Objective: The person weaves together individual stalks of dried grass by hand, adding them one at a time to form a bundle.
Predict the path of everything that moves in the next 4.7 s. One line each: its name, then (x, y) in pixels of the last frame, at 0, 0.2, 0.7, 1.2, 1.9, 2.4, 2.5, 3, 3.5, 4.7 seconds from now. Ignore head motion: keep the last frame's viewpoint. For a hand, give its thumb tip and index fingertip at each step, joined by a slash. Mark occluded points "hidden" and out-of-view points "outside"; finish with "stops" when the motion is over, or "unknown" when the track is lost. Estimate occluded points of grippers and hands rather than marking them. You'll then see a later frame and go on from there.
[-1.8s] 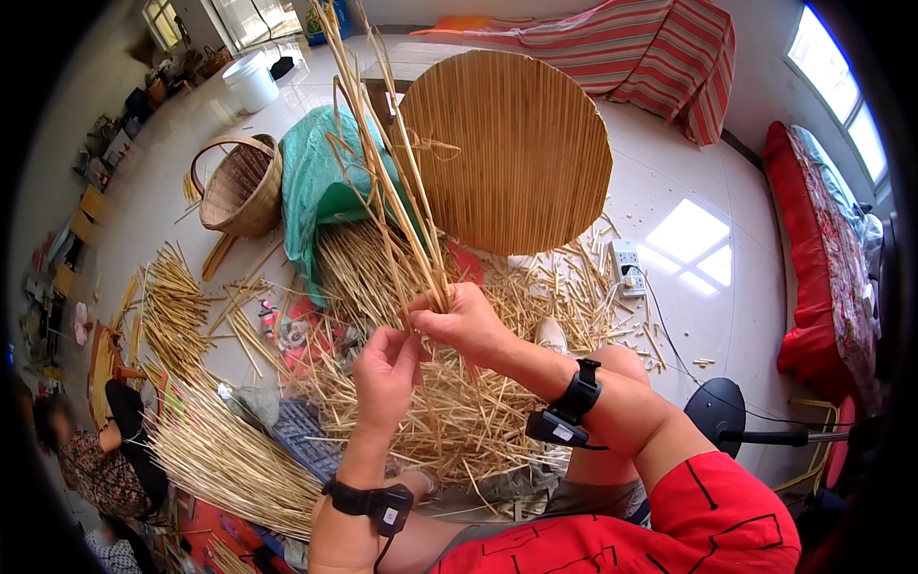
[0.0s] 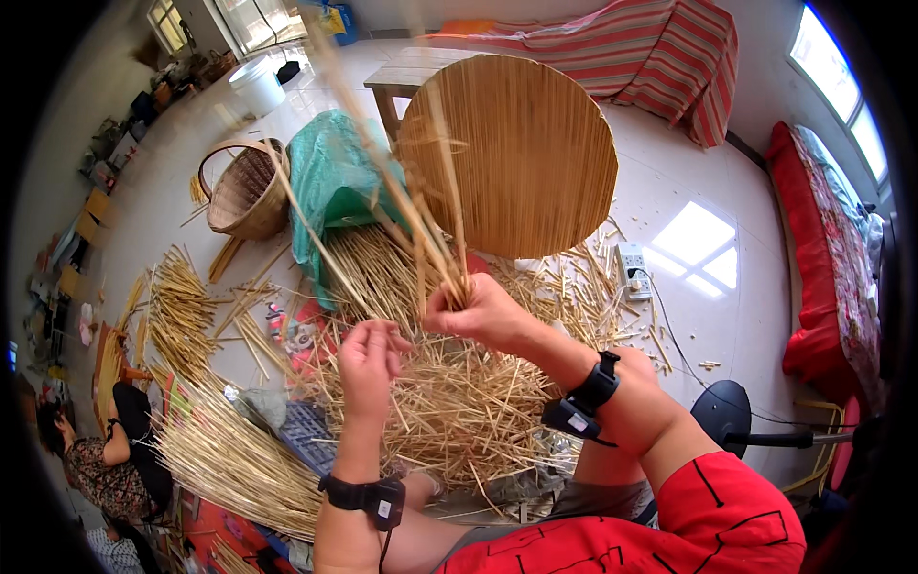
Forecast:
bundle of long dried grass stalks: (416, 201) (304, 271) (478, 149) (502, 145) (407, 181) (410, 186) (412, 186) (415, 185) (408, 185) (394, 190)
thin pale peeled grass stalks: (323, 251) (298, 270) (442, 264) (455, 252) (404, 267) (405, 271) stops
left hand: (378, 325)/(394, 327) (346, 320)/(358, 321) (450, 360)/(458, 366) (463, 377)/(467, 383) (424, 336)/(428, 344) (422, 335)/(422, 346) (423, 336)/(422, 348) (426, 337)/(429, 348) stops
right hand: (437, 338)/(438, 335) (462, 377)/(460, 369) (454, 256)/(450, 254) (465, 249)/(456, 254) (422, 313)/(420, 314) (421, 311)/(420, 315) (421, 312)/(421, 316) (424, 315)/(424, 319) (424, 319)/(423, 320) (422, 325)/(424, 323)

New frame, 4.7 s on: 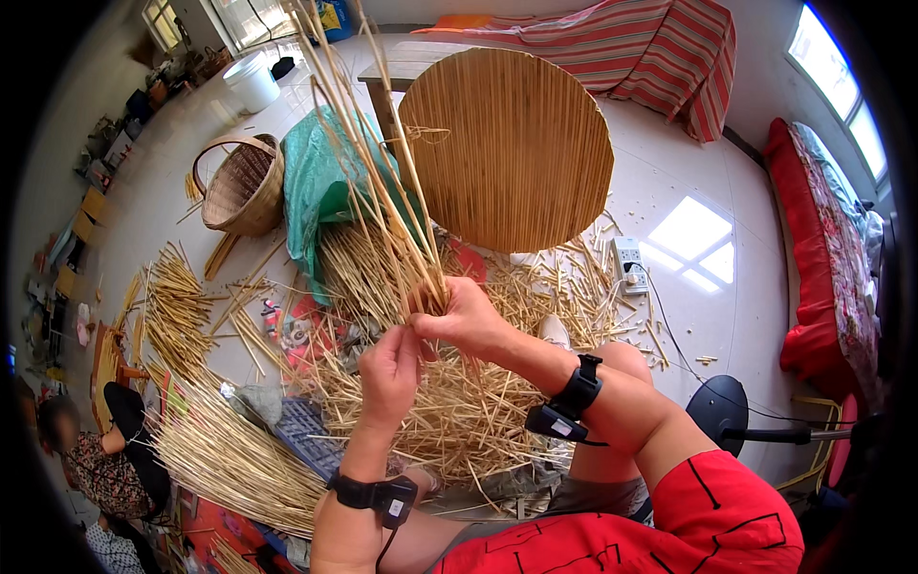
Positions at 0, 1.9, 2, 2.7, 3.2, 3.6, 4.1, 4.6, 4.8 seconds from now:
bundle of long dried grass stalks: (384, 184) (357, 195) (360, 194) (408, 188) (354, 228) (321, 248) (280, 275) (372, 193) (395, 185)
thin pale peeled grass stalks: (397, 270) (282, 303) (287, 295) (255, 304) (288, 292) (252, 325) (229, 342) (324, 279) (344, 285)
left hand: (414, 331)/(423, 342) (343, 316)/(334, 311) (350, 317)/(345, 316) (320, 310)/(323, 313) (356, 311)/(359, 314) (294, 311)/(298, 316) (257, 316)/(266, 311) (395, 327)/(405, 327) (411, 337)/(416, 334)
right hand: (414, 321)/(416, 319) (407, 303)/(396, 305) (408, 305)/(396, 310) (418, 288)/(407, 295) (395, 341)/(403, 350) (397, 347)/(408, 360) (439, 384)/(444, 375) (406, 314)/(405, 313) (416, 301)/(418, 305)

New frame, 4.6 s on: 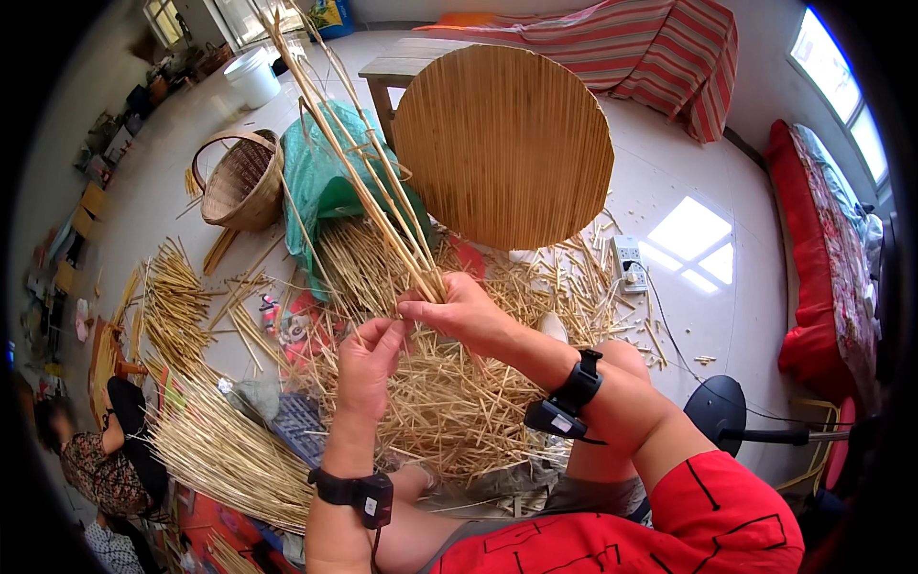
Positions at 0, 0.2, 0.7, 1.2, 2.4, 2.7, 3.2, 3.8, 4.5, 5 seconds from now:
bundle of long dried grass stalks: (373, 187) (396, 179) (375, 187) (377, 189) (373, 187) (448, 156) (324, 280) (337, 215) (401, 191) (313, 255)
thin pale peeled grass stalks: (323, 273) (343, 279) (326, 277) (329, 282) (353, 273) (346, 264) (288, 288) (266, 289) (274, 296) (257, 314)
left hand: (394, 322)/(403, 321) (409, 331)/(414, 329) (403, 328)/(403, 329) (406, 329)/(409, 332) (399, 322)/(411, 337) (404, 333)/(419, 344) (344, 315)/(354, 304) (328, 311)/(334, 295) (322, 311)/(335, 313) (293, 306)/(308, 306)
right hand: (405, 308)/(404, 307) (415, 295)/(417, 300) (408, 316)/(405, 316) (412, 319)/(410, 323) (412, 319)/(413, 314) (430, 278)/(432, 279) (471, 373)/(455, 362) (416, 325)/(419, 312) (426, 286)/(412, 292) (396, 359)/(395, 366)

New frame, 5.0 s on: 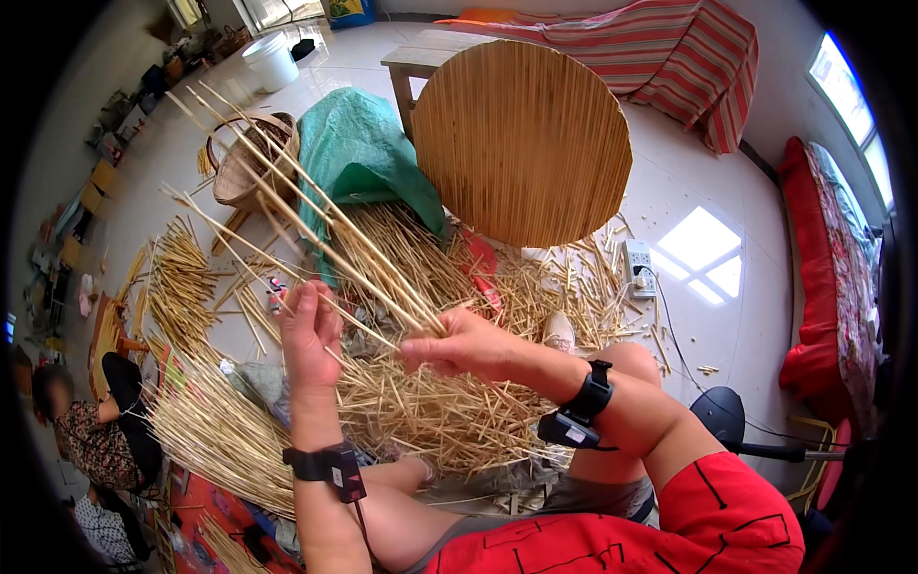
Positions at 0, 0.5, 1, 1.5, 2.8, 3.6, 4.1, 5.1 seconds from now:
bundle of long dried grass stalks: (330, 237) (360, 222) (383, 207) (384, 207) (348, 225) (326, 227) (290, 276) (358, 207)
thin pale peeled grass stalks: (268, 294) (296, 275) (312, 255) (315, 253) (290, 286) (244, 320) (239, 322) (266, 298)
left hand: (305, 289)/(321, 289) (360, 292)/(362, 295) (386, 299)/(390, 303) (389, 301)/(391, 303) (343, 293)/(342, 292) (264, 293)/(274, 296) (255, 296)/(266, 292) (311, 291)/(314, 289)
right hand: (408, 347)/(407, 354) (404, 342)/(411, 345) (408, 321)/(410, 333) (410, 321)/(411, 335) (403, 353)/(408, 362) (410, 340)/(431, 354) (448, 387)/(452, 381) (413, 340)/(419, 346)

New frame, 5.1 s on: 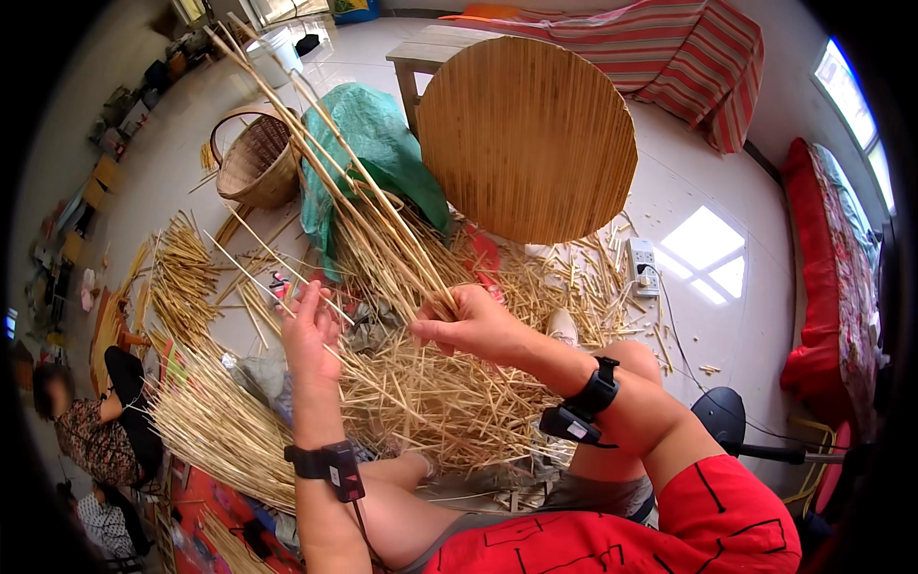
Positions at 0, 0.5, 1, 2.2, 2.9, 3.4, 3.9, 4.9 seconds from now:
bundle of long dried grass stalks: (361, 201) (319, 224) (404, 173) (414, 160) (436, 161) (432, 160) (433, 161) (440, 161)
thin pale peeled grass stalks: (268, 293) (265, 286) (311, 259) (349, 245) stops
left hand: (313, 285)/(316, 284) (295, 285)/(308, 280) (363, 289)/(377, 282) (426, 312)/(426, 318) (428, 316)/(428, 319) (427, 312)/(425, 317) (425, 314)/(430, 316) (426, 314)/(435, 315)
right hand: (415, 335)/(421, 341) (432, 329)/(437, 355) (432, 279)/(426, 295) (432, 294)/(430, 297) (439, 292)/(437, 298) (436, 299)/(433, 299) stops

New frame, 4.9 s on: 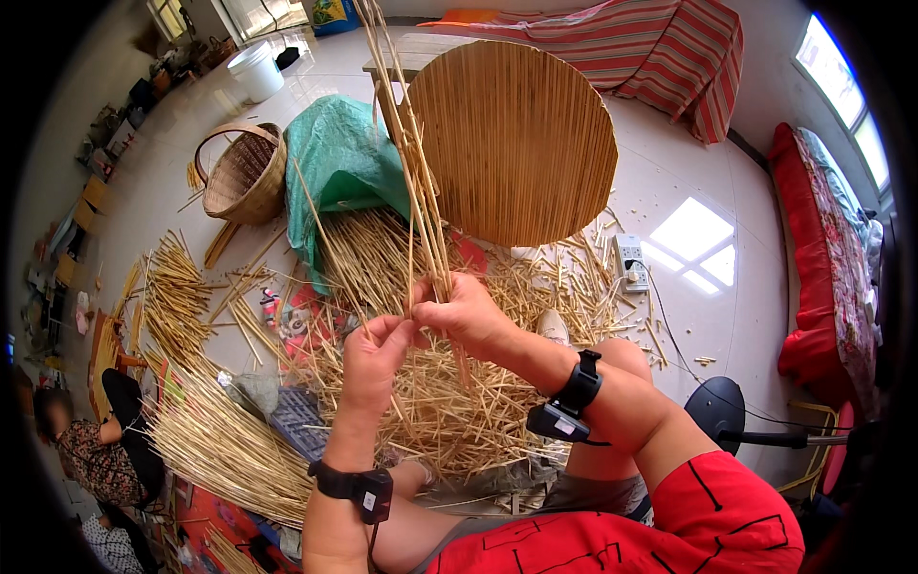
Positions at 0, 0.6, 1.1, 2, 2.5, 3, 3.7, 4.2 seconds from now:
bundle of long dried grass stalks: (415, 172) (416, 173) (409, 173) (426, 167) (463, 142) (525, 136) (506, 154) (344, 191)
thin pale peeled grass stalks: (333, 258) (338, 257) (332, 259) (359, 256) (349, 263) (335, 264) (244, 302) (257, 296)
left hand: (409, 324)/(418, 325) (413, 324)/(411, 327) (408, 323)/(415, 325) (409, 316)/(422, 324) (418, 334)/(430, 343) (405, 335)/(416, 340) (259, 307)/(259, 297) (272, 296)/(298, 294)
right hand: (417, 313)/(417, 309) (417, 314)/(417, 308) (416, 310)/(415, 306) (421, 306)/(420, 299) (443, 263)/(443, 260) (481, 221)/(478, 213) (493, 245)/(488, 244) (425, 309)/(408, 334)

